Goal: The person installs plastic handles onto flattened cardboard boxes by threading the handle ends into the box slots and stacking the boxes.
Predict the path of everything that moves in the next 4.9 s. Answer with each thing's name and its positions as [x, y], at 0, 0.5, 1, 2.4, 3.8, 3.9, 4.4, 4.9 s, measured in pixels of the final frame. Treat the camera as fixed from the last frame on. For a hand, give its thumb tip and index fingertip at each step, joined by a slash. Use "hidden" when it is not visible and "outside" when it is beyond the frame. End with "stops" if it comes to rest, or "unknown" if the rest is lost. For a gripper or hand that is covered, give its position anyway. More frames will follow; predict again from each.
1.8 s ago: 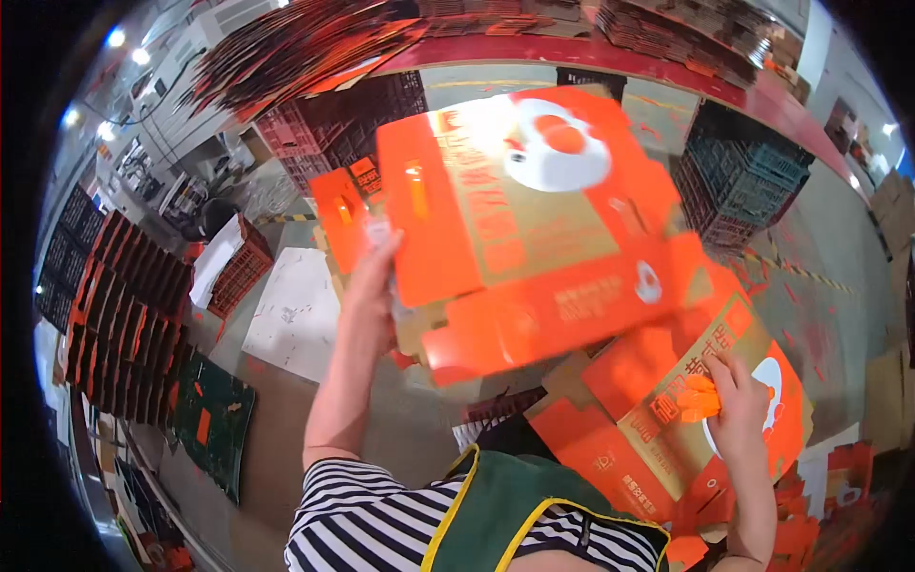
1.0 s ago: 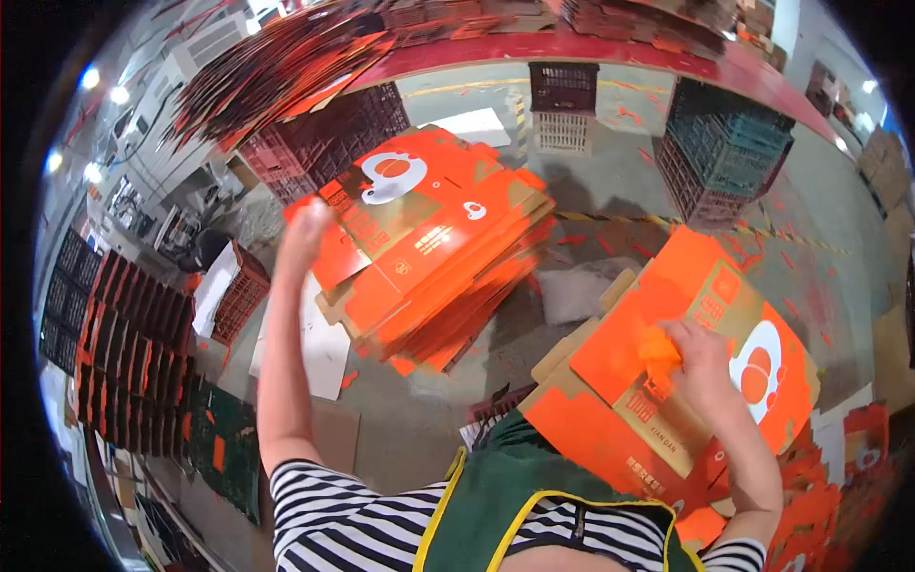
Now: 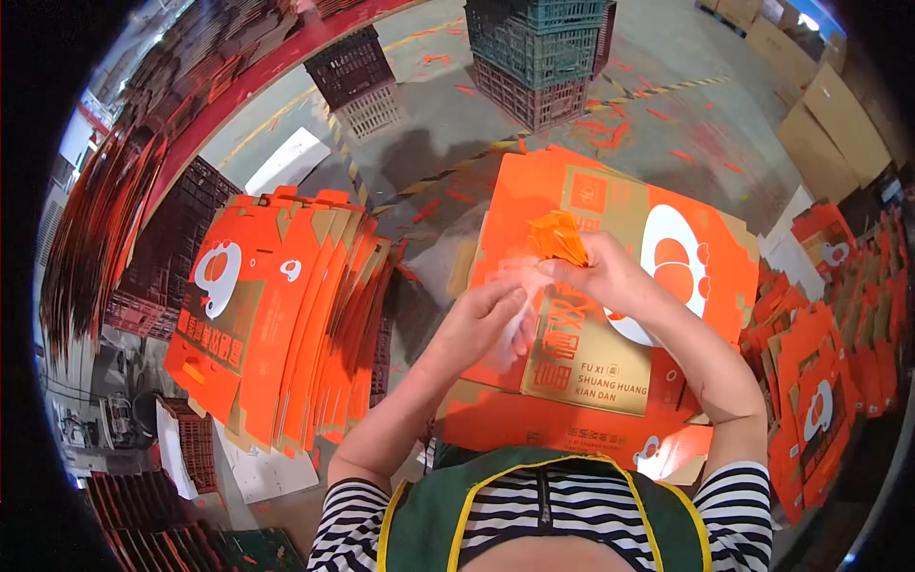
bunch of orange plastic handles: [559, 240] [559, 248] [573, 233] [647, 191] [596, 277] [597, 278] [582, 240] [564, 213]
bunch of clear plastic strips: [515, 312] [520, 305] [517, 291] [506, 226] [483, 193] [479, 184] [497, 188] [495, 196]
left hand: [526, 297]/[533, 318] [530, 288]/[540, 298] [527, 272]/[541, 295] [515, 228]/[531, 239] [491, 189]/[488, 210] [491, 185]/[496, 197] [520, 207]/[530, 215] [520, 216]/[531, 218]
right hand: [546, 264]/[547, 263] [550, 265]/[550, 261] [556, 251]/[565, 255] [624, 176]/[616, 192] [607, 270]/[602, 256] [608, 270]/[603, 255] [589, 248]/[581, 230] [584, 219]/[572, 213]

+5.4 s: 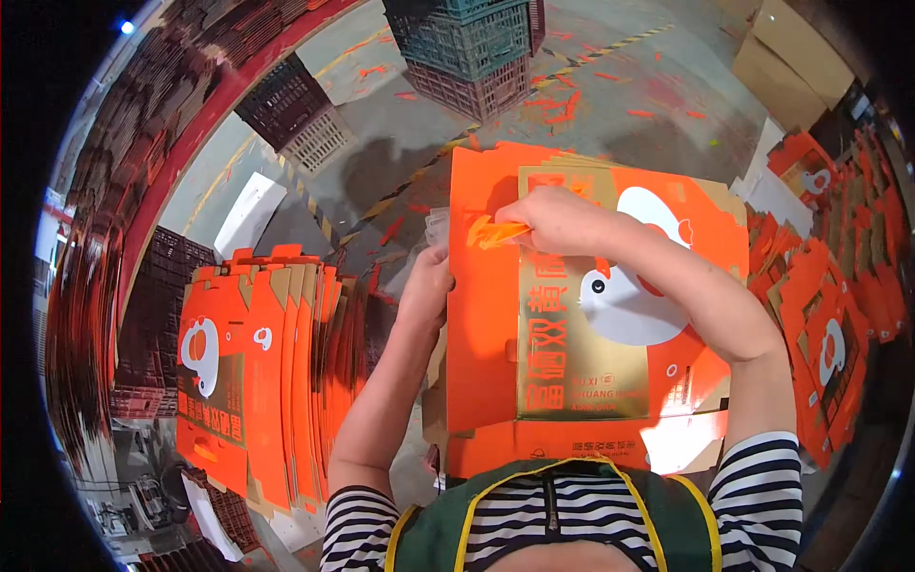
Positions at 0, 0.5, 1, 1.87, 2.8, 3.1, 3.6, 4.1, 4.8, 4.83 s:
flattened orange cardboard box: [589, 307] [593, 304] [598, 303] [591, 304] [596, 303] [592, 302] [594, 300] [607, 308] [427, 311] [407, 313]
bunch of orange plastic handles: [503, 233] [485, 257] [485, 260] [508, 300] [532, 357] [506, 364] [495, 375] [500, 358] [619, 422] [617, 411]
bunch of clear plastic strips: [437, 229] hidden hidden [445, 247] [453, 332] [453, 328] [446, 344] [452, 342] [307, 464] [301, 474]
orange plastic handle: hidden hidden hidden [497, 256] [514, 274] [510, 276] [503, 281] [511, 271] [297, 374] [279, 384]
left hand: [469, 244]/[484, 245] [478, 259]/[486, 247] [477, 274]/[486, 264] [472, 277]/[486, 256] [483, 346]/[495, 340] [486, 345]/[500, 335] [462, 356]/[472, 361] [478, 353]/[488, 336] [304, 453]/[315, 426] [276, 455]/[285, 429]
right hand: [523, 234]/[512, 228] [510, 246]/[507, 237] [506, 246]/[507, 241] [536, 295]/[531, 275] [544, 350]/[530, 335] [524, 355]/[514, 341] [513, 357]/[506, 347] [531, 347]/[512, 333] [625, 393]/[583, 382] [609, 377]/[566, 365]

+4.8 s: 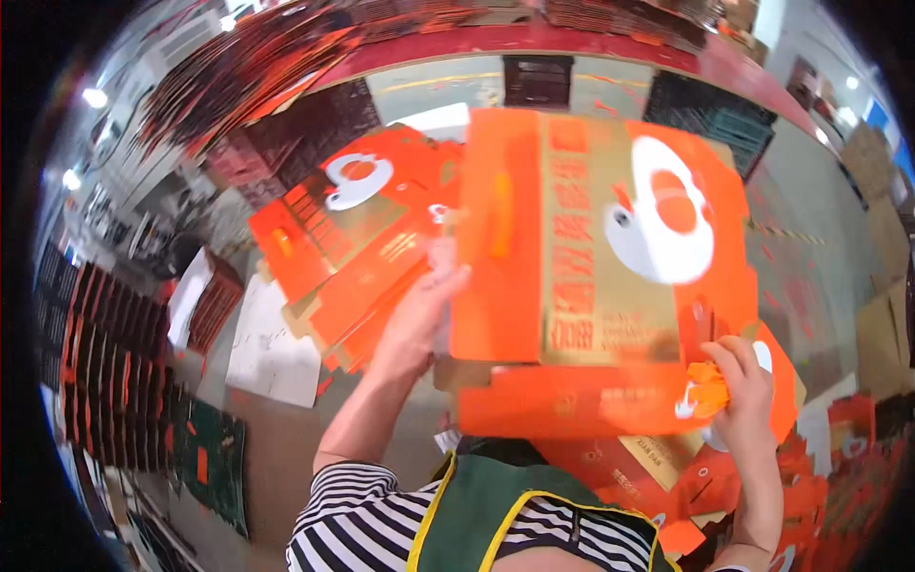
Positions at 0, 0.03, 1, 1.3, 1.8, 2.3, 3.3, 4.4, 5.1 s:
flattened orange cardboard box: [600, 265] [586, 255] [384, 189] stops
flattened orange cardboard box: [658, 458] [658, 458] [658, 458] [658, 458] [658, 458] [658, 458] [749, 277] [744, 319] [741, 320]
bunch of orange plastic handles: [706, 390] [712, 378] [623, 307] [651, 257] [702, 281] [685, 281] [689, 311] [684, 262] [662, 270]
bunch of clear plastic strips: [443, 272] [428, 275] [278, 217] [568, 272] [620, 246] [627, 278] [662, 210] [655, 228] [649, 238]
orange plastic handle: [502, 214] [479, 208] [319, 208] [290, 210] stops
left hand: [461, 259]/[479, 255] [437, 239]/[455, 236] [278, 203]/[285, 213] [580, 267]/[588, 292] [632, 259]/[632, 278] [644, 266]/[650, 278] [673, 218]/[681, 226] [669, 253]/[675, 255] [661, 276]/[674, 269]
right hand: [716, 376]/[712, 335] [716, 355]/[710, 315] [644, 318]/[627, 288] [629, 270]/[633, 272] [678, 284]/[676, 292] [668, 285]/[668, 292] [691, 322]/[691, 299] [701, 278]/[694, 269] [685, 281]/[686, 274]

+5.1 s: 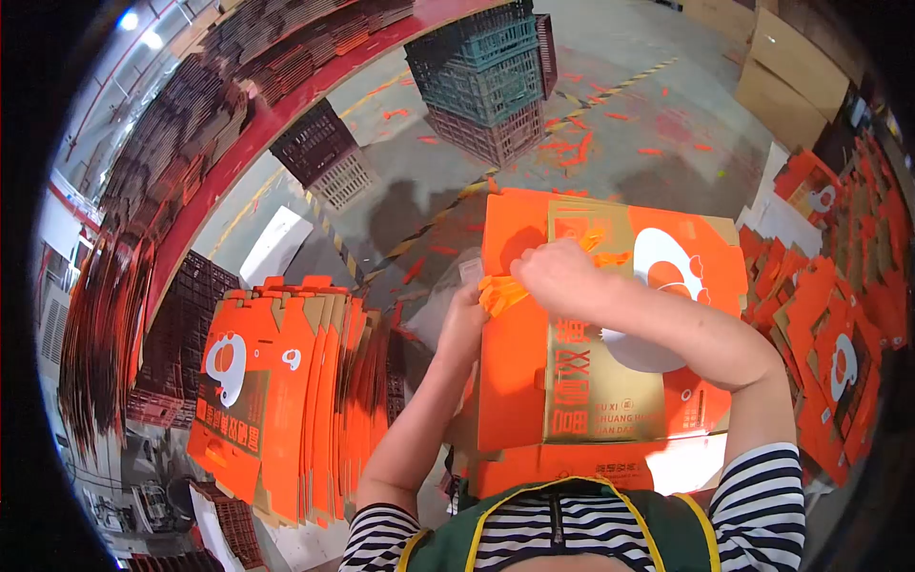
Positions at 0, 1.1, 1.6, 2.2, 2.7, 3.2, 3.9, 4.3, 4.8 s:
flattened orange cardboard box: [608, 336] [603, 329] [604, 328] [604, 331] [604, 330] [609, 333] [596, 330] [345, 360] [260, 412]
bunch of orange plastic handles: [508, 292] [533, 378] [549, 387] [526, 395] [515, 397] [515, 384] [521, 393] [552, 407] [487, 420]
bunch of clear plastic strips: [470, 275] [472, 300] [473, 345] [475, 355] [469, 372] [467, 370] [446, 379] [264, 490] [236, 489]
orange plastic handle: hidden [522, 308] [526, 307] [527, 311] [521, 311] [519, 308] [501, 316] [236, 416] [211, 455]
left hand: [509, 301]/[518, 282] [497, 311]/[511, 307] [493, 351]/[510, 357] [493, 360]/[508, 365] [489, 372]/[499, 372] [491, 375]/[501, 356] [475, 385]/[488, 366] [273, 479]/[283, 462] [214, 470]/[226, 470]
right hand: [539, 282]/[536, 274] [563, 368]/[554, 354] [562, 372]/[549, 363] [540, 376]/[538, 368] [531, 378]/[528, 368] [537, 366]/[526, 352] [570, 374]/[527, 361] [570, 381]/[530, 375] [508, 395]/[457, 396]

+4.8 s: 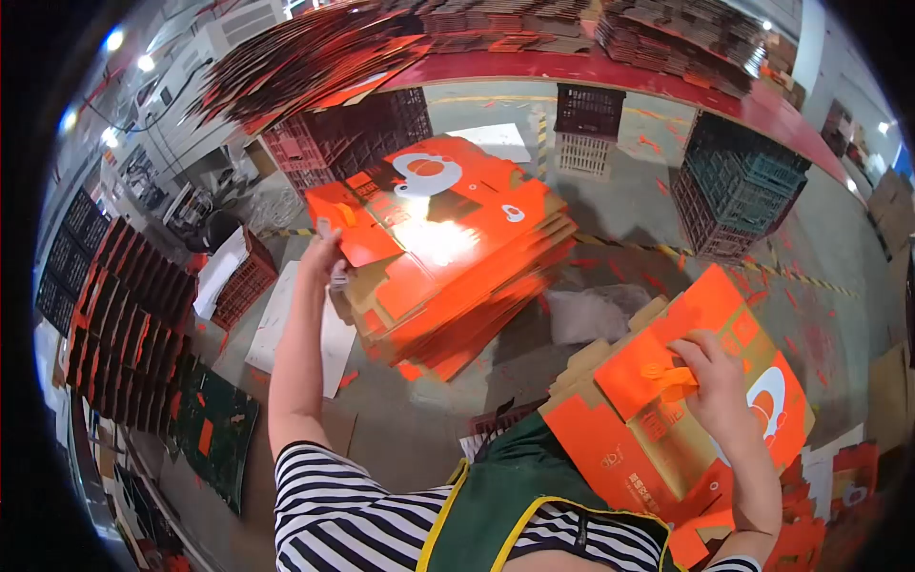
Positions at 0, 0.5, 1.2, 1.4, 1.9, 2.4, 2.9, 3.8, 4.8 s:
flattened orange cardboard box: [429, 232] [452, 205] stops
flattened orange cardboard box: [683, 408] [683, 408] [683, 408] [683, 408] [689, 413] [688, 420] [681, 422] [678, 426] [680, 417]
bunch of orange plastic handles: [672, 380] [681, 329] [713, 349] [710, 349] [721, 363] [733, 353] [729, 322] [704, 330] [692, 323]
bunch of clear plastic strips: [333, 257] [546, 314] [668, 341] [672, 341] [689, 286] [704, 272] [696, 288] hidden [689, 298]
left hand: [335, 226]/[343, 237] [560, 287]/[564, 309] [691, 347]/[691, 343] [690, 335]/[690, 339] [701, 280]/[686, 292] [714, 285]/[718, 292] [703, 305]/[708, 313] [690, 331]/[700, 324] [692, 320]/[704, 320]
right hand: [693, 377]/[681, 349] [665, 349]/[663, 348] [698, 353]/[698, 355] [702, 363]/[711, 350] [728, 374]/[728, 363] [729, 361]/[725, 363] [730, 335]/[729, 334] [720, 342]/[723, 332] [711, 338]/[710, 337]

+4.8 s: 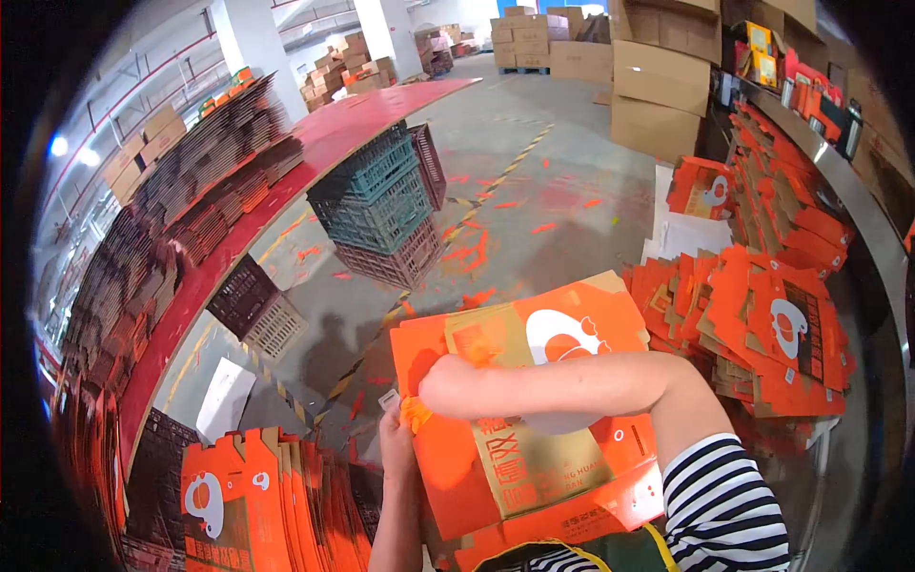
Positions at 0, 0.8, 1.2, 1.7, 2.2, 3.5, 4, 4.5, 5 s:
flattened orange cardboard box: [526, 422] [524, 422] [506, 418] [515, 415] [512, 416] [503, 421] [512, 423] [483, 433] [245, 548]
bunch of orange plastic handles: [416, 412] [462, 445] [491, 487] [486, 469] [469, 479] [463, 494] [456, 483] [478, 478] [468, 492]
bunch of clear plastic strips: [390, 403] [396, 418] hidden hidden hidden [425, 479] [419, 481] [413, 483] outside
orange plastic handle: hidden hidden [441, 425] [449, 415] [446, 418] [449, 419] [444, 418] [431, 425] outside
left hand: [413, 411]/[421, 396] [422, 426]/[430, 416] [432, 454]/[443, 445] [441, 463]/[451, 460] [441, 461]/[451, 452] [433, 478]/[446, 478] [441, 482]/[446, 466] [426, 490]/[433, 476] outside
right hand: [443, 399]/[442, 396] [484, 436]/[462, 419] [495, 467]/[480, 463] [499, 458]/[478, 453] [484, 466]/[473, 458] [476, 473]/[467, 467] [470, 466]/[458, 460] [489, 462]/[451, 455] [480, 472]/[438, 474]

